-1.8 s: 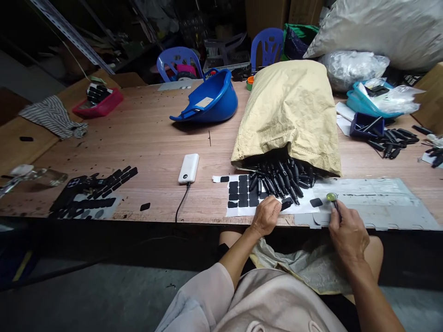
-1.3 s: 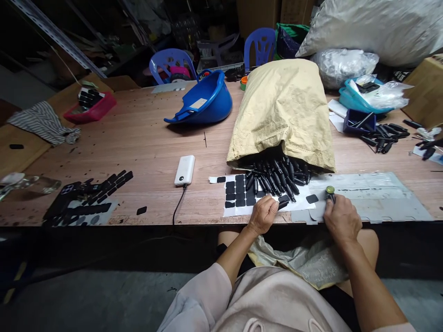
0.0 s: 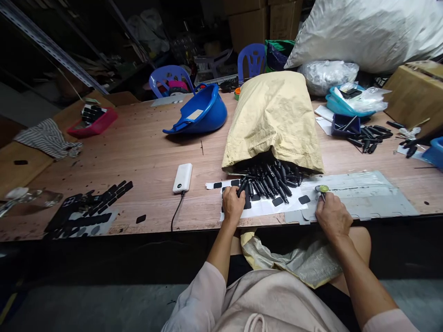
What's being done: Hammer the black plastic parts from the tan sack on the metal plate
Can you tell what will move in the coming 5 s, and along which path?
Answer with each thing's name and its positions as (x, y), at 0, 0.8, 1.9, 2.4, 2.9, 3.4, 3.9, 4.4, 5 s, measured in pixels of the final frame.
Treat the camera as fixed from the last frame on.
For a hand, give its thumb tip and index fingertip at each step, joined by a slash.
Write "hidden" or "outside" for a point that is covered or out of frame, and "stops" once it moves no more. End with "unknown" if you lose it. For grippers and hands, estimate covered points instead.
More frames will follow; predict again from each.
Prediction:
small mallet with black handle: (325, 200) (324, 236) (293, 233) (293, 234) (297, 235) (318, 225) (349, 206) (345, 196) (345, 196)
black plastic part: (242, 186) (276, 208) (275, 211) (275, 211) (276, 210) (276, 210) (276, 211) (284, 256) hidden
left hand: (241, 192)/(241, 192) (275, 212)/(275, 207) (277, 214)/(276, 208) (278, 214)/(278, 208) (277, 214)/(275, 208) (274, 214)/(274, 209) (275, 213)/(274, 210) (289, 263)/(289, 255) (251, 190)/(250, 193)
right hand: (321, 198)/(324, 199) (316, 210)/(310, 211) (294, 241)/(291, 224) (293, 241)/(289, 224) (296, 242)/(293, 225) (314, 227)/(314, 215) (342, 204)/(344, 198) (340, 193)/(340, 189) (339, 194)/(340, 188)

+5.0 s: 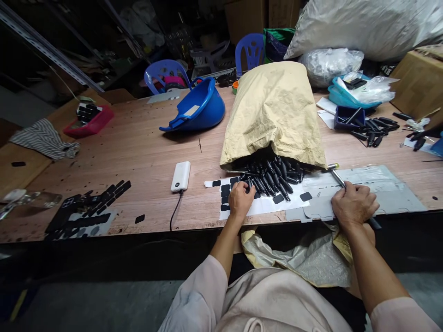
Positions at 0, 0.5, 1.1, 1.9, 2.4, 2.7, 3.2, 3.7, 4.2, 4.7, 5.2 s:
small mallet with black handle: (348, 192) (348, 191) (348, 190) (321, 229) (307, 231) (313, 234) (359, 208) (354, 195) stops
black plastic part: (249, 185) (247, 190) (285, 209) (291, 210) (288, 210) (289, 210) (291, 205) (290, 204) (286, 247) hidden hidden
left hand: (250, 187)/(249, 190) (248, 197)/(243, 194) (281, 211)/(280, 208) (289, 215)/(288, 209) (290, 214)/(288, 209) (289, 214)/(288, 209) (285, 205)/(284, 212) (284, 204)/(281, 213) (287, 249)/(288, 245) (302, 234)/(306, 233) (284, 185)/(286, 184)
right hand: (341, 189)/(342, 184) (342, 189)/(342, 184) (341, 189)/(342, 184) (322, 231)/(318, 216) (312, 240)/(304, 219) (315, 239)/(310, 220) (352, 203)/(353, 196) (347, 189)/(346, 184) stops

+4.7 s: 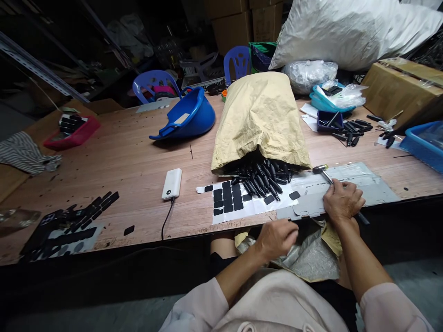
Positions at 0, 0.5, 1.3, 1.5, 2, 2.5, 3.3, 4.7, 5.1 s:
small mallet with black handle: (337, 190) (337, 190) (337, 190) (338, 191) (321, 221) (302, 230) (343, 199) (339, 183) (339, 183)
left hand: (294, 232)/(297, 230) (274, 186)/(277, 185) (285, 214)/(284, 209) (285, 212)/(283, 207) (283, 212)/(282, 208) (284, 213)/(282, 211) (284, 214)/(283, 209) (297, 226)/(294, 229) (286, 217)/(286, 220)
right hand: (331, 185)/(331, 182) (331, 185)/(331, 181) (332, 185)/(331, 182) (332, 185)/(333, 183) (320, 216)/(317, 203) (304, 235)/(296, 215) (335, 195)/(334, 189) (313, 187)/(307, 182) (308, 189)/(308, 192)

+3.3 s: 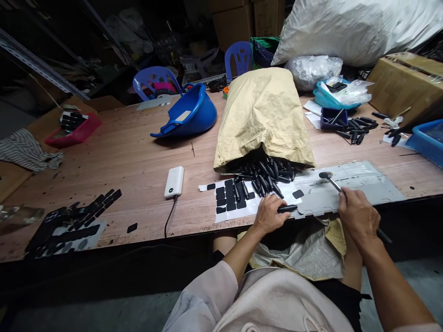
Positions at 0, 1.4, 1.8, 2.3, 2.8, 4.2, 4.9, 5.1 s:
small mallet with black handle: (348, 198) (344, 182) (344, 182) (344, 182) (340, 182) (341, 181) (341, 185) (342, 191)
black plastic part: (236, 192) (236, 192) (236, 192) (236, 192) (236, 192) (238, 196) (283, 203) (292, 205)
left hand: (288, 213)/(287, 208) (301, 225)/(298, 228) (289, 216)/(289, 218) (289, 216)/(289, 219) (288, 217)/(289, 218) (240, 195)/(242, 192) (278, 207)/(281, 202) (290, 208)/(291, 204)
right hand: (340, 194)/(339, 188) (317, 186)/(311, 181) (312, 188)/(311, 191) (316, 180)/(317, 181) (331, 174)/(332, 175) (328, 178)/(330, 172) (331, 179)/(333, 177) (334, 184)/(335, 183)

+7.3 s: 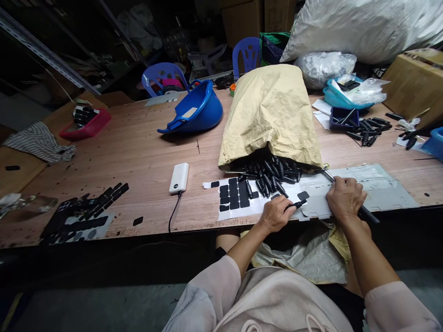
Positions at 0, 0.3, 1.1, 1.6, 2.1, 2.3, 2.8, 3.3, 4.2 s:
small mallet with black handle: (346, 193) (346, 192) (343, 191) (344, 192) (345, 192) (344, 193) (343, 196) (314, 232) (339, 212)
black plastic part: (248, 188) (248, 188) (248, 188) (248, 188) (275, 199) (299, 211) (296, 209) (291, 209) (295, 209)
left hand: (294, 207)/(293, 208) (293, 204)/(292, 209) (286, 253)/(288, 246) (250, 189)/(248, 188) (274, 201)/(273, 198) (298, 215)/(297, 210) (293, 213)/(291, 209) stops
right hand: (334, 183)/(333, 180) (334, 183)/(334, 180) (333, 184)/(334, 180) (333, 183)/(334, 180) (334, 183)/(334, 180) (333, 183)/(333, 180) (337, 193)/(338, 189) (312, 229)/(305, 211) (332, 209)/(330, 194)

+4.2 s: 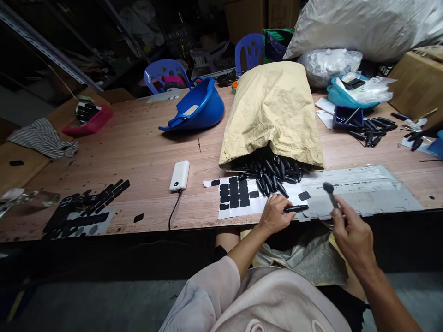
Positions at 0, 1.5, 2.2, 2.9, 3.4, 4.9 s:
small mallet with black handle: (340, 213) (348, 193) (349, 193) (348, 193) (338, 214) (355, 194)
black plastic part: hidden hidden (255, 187) (293, 211) stops
left hand: (293, 212)/(291, 210) (289, 223)/(288, 229) (257, 192)/(254, 192) (290, 214)/(293, 210) (294, 212)/(294, 208) (294, 212)/(293, 209)
right hand: (333, 210)/(332, 194) (336, 181)/(337, 178) (337, 181)/(338, 177) (336, 180)/(339, 179) (333, 207)/(329, 202) (337, 179)/(336, 178)

